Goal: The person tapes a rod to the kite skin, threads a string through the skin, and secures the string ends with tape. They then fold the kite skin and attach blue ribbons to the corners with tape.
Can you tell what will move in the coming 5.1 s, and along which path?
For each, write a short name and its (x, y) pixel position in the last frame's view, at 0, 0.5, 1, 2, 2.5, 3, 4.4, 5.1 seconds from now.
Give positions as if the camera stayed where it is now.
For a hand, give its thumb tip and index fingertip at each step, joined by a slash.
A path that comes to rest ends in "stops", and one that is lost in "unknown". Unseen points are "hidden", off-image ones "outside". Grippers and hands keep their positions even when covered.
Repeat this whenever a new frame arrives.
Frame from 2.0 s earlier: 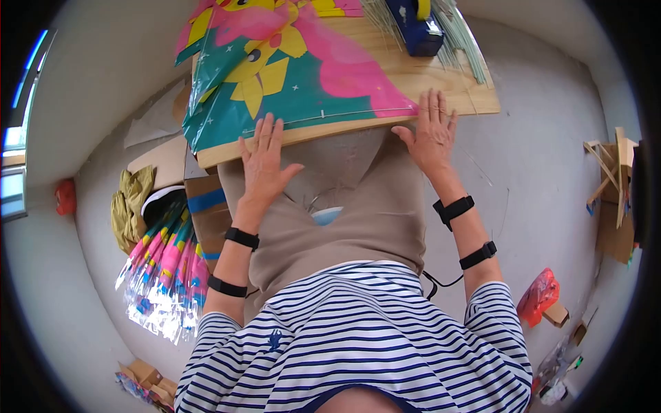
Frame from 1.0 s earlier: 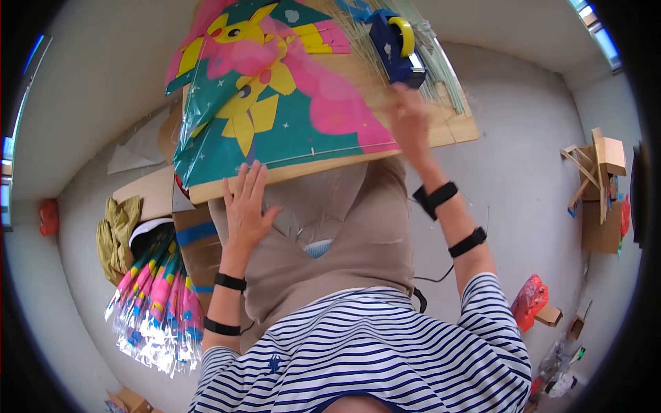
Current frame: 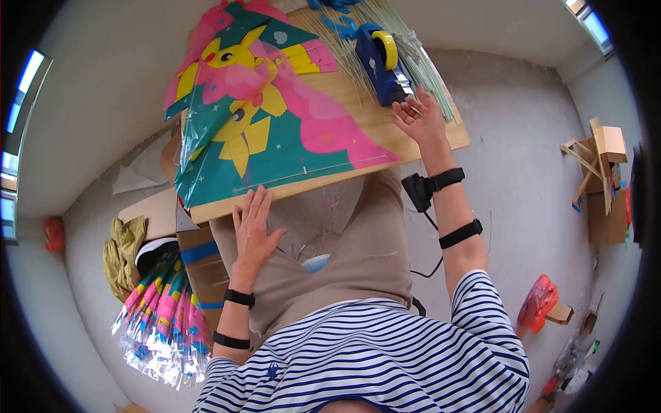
left hand: (281, 233)/(270, 195) (276, 230)/(268, 196) (289, 225)/(282, 202) (306, 212)/(299, 190) (308, 210)/(302, 188) (310, 209)/(303, 186) stops
right hand: (416, 89)/(411, 98) (411, 96)/(412, 97) (299, 159)/(300, 160) (297, 164)/(297, 162) (296, 154)/(295, 144) (327, 116)/(330, 113) (416, 97)/(411, 105) (403, 89)/(403, 92)

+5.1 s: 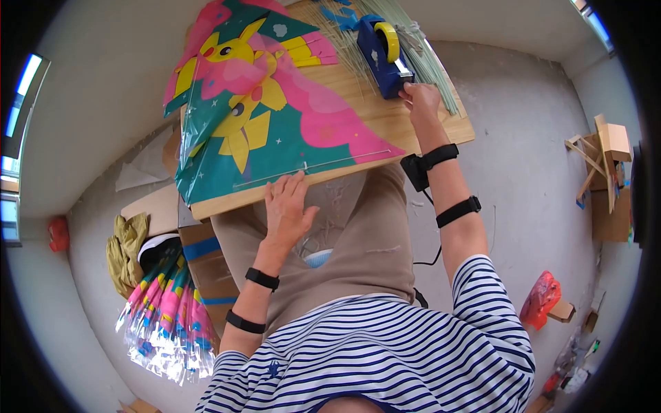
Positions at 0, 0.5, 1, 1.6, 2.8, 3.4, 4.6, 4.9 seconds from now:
teal and pink Pikachu kite skin: (271, 126) (271, 126) (271, 126) (271, 126) (271, 126) (271, 126) (257, 129) (235, 139)
left hand: (314, 209)/(307, 182) (313, 217)/(304, 195) (319, 219)/(311, 201) (317, 209)/(311, 196) (319, 209)/(311, 193) (320, 208)/(312, 192) (224, 244)/(210, 233) (206, 247)/(192, 237)
right hand: (406, 82)/(406, 85) (349, 133)/(350, 129) (310, 150)/(311, 152) (308, 152)/(309, 152) (302, 139)/(301, 136) (314, 152)/(314, 150) (338, 180)/(326, 174) (321, 169)/(313, 164)

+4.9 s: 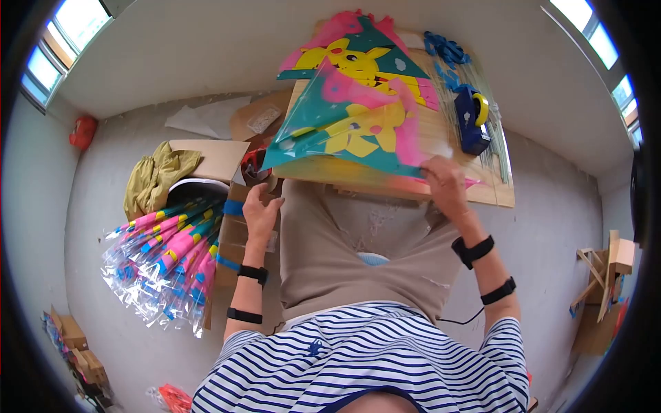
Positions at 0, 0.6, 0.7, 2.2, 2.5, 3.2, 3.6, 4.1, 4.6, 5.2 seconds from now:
teal and pink Pikachu kite skin: (356, 126) (379, 82) (391, 95) (374, 128) (375, 131) (363, 133) (359, 131) (352, 135) (366, 133) (362, 136)
left hand: (279, 201)/(268, 186) (290, 137)/(288, 129) (262, 119)/(265, 113) (355, 127)/(348, 111) (351, 155)/(353, 136) (339, 170)/(333, 148) (346, 156)/(344, 143) (334, 152)/(328, 144) (329, 141)/(332, 131) (322, 128)/(321, 119)
right hand: (428, 173)/(424, 167) (509, 108)/(503, 110) (501, 115)/(497, 118) (434, 137)/(438, 137) (420, 144)/(425, 141) (395, 154)/(395, 152) (388, 142)/(390, 143) (336, 167)/(334, 161) (384, 157)/(385, 147) (327, 161)/(335, 143)

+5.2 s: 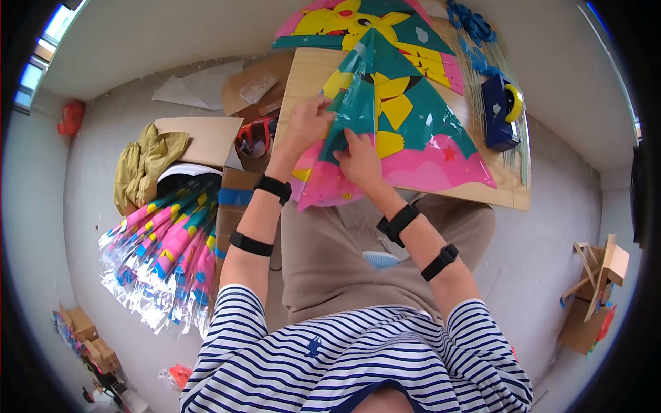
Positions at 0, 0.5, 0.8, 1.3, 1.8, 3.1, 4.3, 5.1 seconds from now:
teal and pink Pikachu kite skin: (380, 124) (380, 124) (380, 119) (385, 107) (379, 109) stops
blue ribbon: hidden hidden hidden hidden (481, 51) (431, 121) (481, 235) (468, 227)
left hand: (331, 114)/(329, 102) (329, 117)/(318, 96) (331, 94)/(320, 92) (347, 102)/(349, 75) (373, 152)/(371, 114) (383, 109)/(386, 112) (385, 172)/(387, 167) (464, 215)/(478, 217)
right hand: (337, 154)/(346, 131) (341, 151)/(346, 123) (343, 149)/(352, 122) (374, 118)/(379, 99) (481, 67)/(482, 57) (511, 92)/(508, 96) (496, 233)/(490, 242) (473, 229)/(461, 212)

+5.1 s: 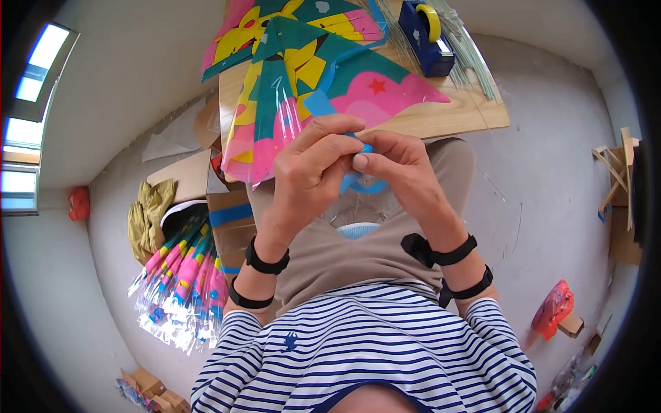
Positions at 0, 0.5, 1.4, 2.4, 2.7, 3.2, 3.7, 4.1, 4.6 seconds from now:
blue ribbon: (356, 160) (430, 119) (450, 122) (429, 129) (430, 133) (426, 119) (427, 127) (432, 136) (432, 142)
left hand: (348, 150)/(358, 145) (377, 128)/(378, 109) (393, 148)/(392, 111) (371, 146)/(360, 106) (427, 176)/(429, 132) (410, 156)/(409, 123) (422, 169)/(429, 129) (425, 165)/(432, 128) (428, 167)/(431, 127)
right hand: (358, 160)/(346, 148) (429, 119)/(428, 121) (451, 118)/(448, 122) (435, 122)/(430, 126) (433, 129)/(427, 131) (430, 120)/(426, 114) (433, 136)/(433, 139) (434, 139)/(435, 142) (438, 147)/(439, 147)

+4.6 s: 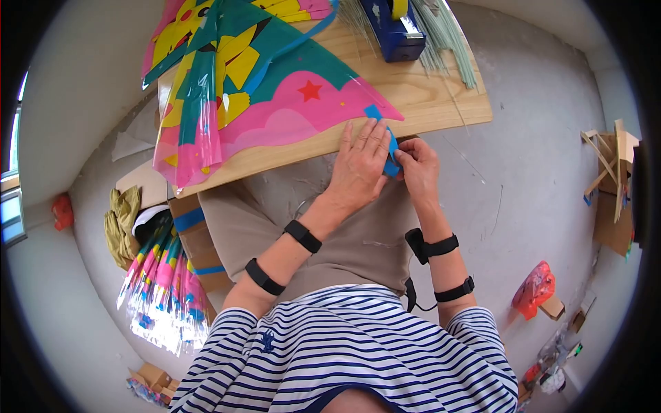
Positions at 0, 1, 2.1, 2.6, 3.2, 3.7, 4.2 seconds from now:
right hand: (398, 150)/(399, 151) (411, 23)/(413, 29) (417, 48)/(414, 54) (417, 49)/(417, 49) (418, 54)/(417, 55) (376, 88)/(372, 85) (363, 96)/(361, 98)

